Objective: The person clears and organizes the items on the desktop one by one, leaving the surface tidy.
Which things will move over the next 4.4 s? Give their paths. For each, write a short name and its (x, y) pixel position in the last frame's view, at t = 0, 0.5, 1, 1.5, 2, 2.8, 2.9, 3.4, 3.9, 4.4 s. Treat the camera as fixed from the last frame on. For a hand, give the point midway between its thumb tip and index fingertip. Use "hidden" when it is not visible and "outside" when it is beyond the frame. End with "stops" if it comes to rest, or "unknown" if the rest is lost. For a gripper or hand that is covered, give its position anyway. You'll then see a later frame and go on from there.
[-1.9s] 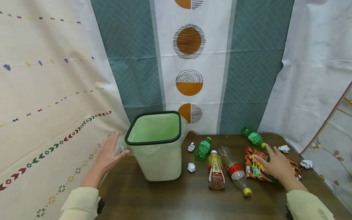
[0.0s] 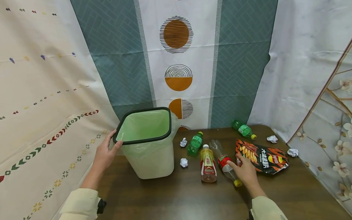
clear plastic bottle with red label and yellow cap: (224, 161) (224, 161) (224, 161) (224, 162) (225, 160) (224, 152) (224, 151) (223, 146) (223, 142) (221, 138)
right hand: (231, 159) (229, 162) (229, 165) (228, 166) (229, 165) (229, 157) (228, 156) (228, 151) (227, 148) (226, 144)

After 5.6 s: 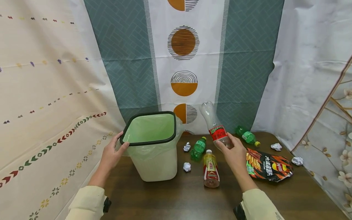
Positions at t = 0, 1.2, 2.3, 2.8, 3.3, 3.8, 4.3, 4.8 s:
clear plastic bottle with red label and yellow cap: (217, 131) (200, 122) (181, 115) (170, 113) (161, 114) (155, 116) hidden hidden
right hand: (221, 137) (205, 128) (186, 119) (175, 116) (166, 118) (160, 118) (158, 115) (173, 115)

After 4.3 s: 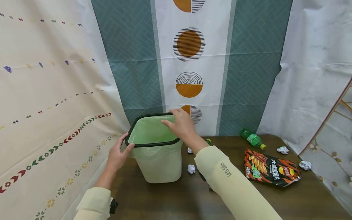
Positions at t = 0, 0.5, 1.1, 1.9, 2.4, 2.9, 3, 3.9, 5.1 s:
right hand: (164, 117) (179, 116) (206, 120) (243, 134) (260, 148) (279, 164) (282, 167) (285, 181) (282, 184)

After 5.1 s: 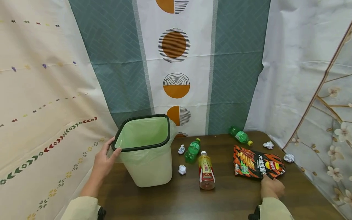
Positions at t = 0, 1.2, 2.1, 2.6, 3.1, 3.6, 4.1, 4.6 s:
black and orange chip bag: (259, 164) (258, 150) (236, 127) (227, 120) (213, 111) (198, 104) (181, 102) (168, 105)
right hand: (268, 178) (267, 161) (244, 135) (235, 126) (222, 117) (208, 108) (192, 106) (179, 108)

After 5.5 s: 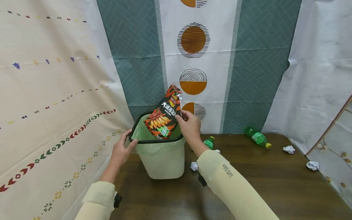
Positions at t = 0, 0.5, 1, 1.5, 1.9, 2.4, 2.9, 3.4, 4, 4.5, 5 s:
black and orange chip bag: (166, 114) (165, 122) (165, 122) (165, 122) (165, 122) (165, 122) (163, 122) (160, 134) stops
right hand: (177, 113) (183, 112) (186, 113) (187, 112) (182, 111) (178, 111) (172, 110) (189, 111) (215, 122) (228, 140) (230, 160)

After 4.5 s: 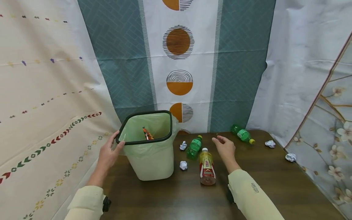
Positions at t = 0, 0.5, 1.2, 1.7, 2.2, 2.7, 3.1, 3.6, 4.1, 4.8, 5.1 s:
tea bottle with yellow-red label and white cap: (207, 167) (207, 167) (207, 169) (209, 168) (212, 169) (215, 170) (220, 166) (223, 162) (222, 153) (223, 142) (221, 136)
right hand: (214, 137) (217, 156) (213, 164) (211, 167) (210, 169) (212, 169) (215, 167) (219, 162) (219, 156) (219, 145) (217, 140)

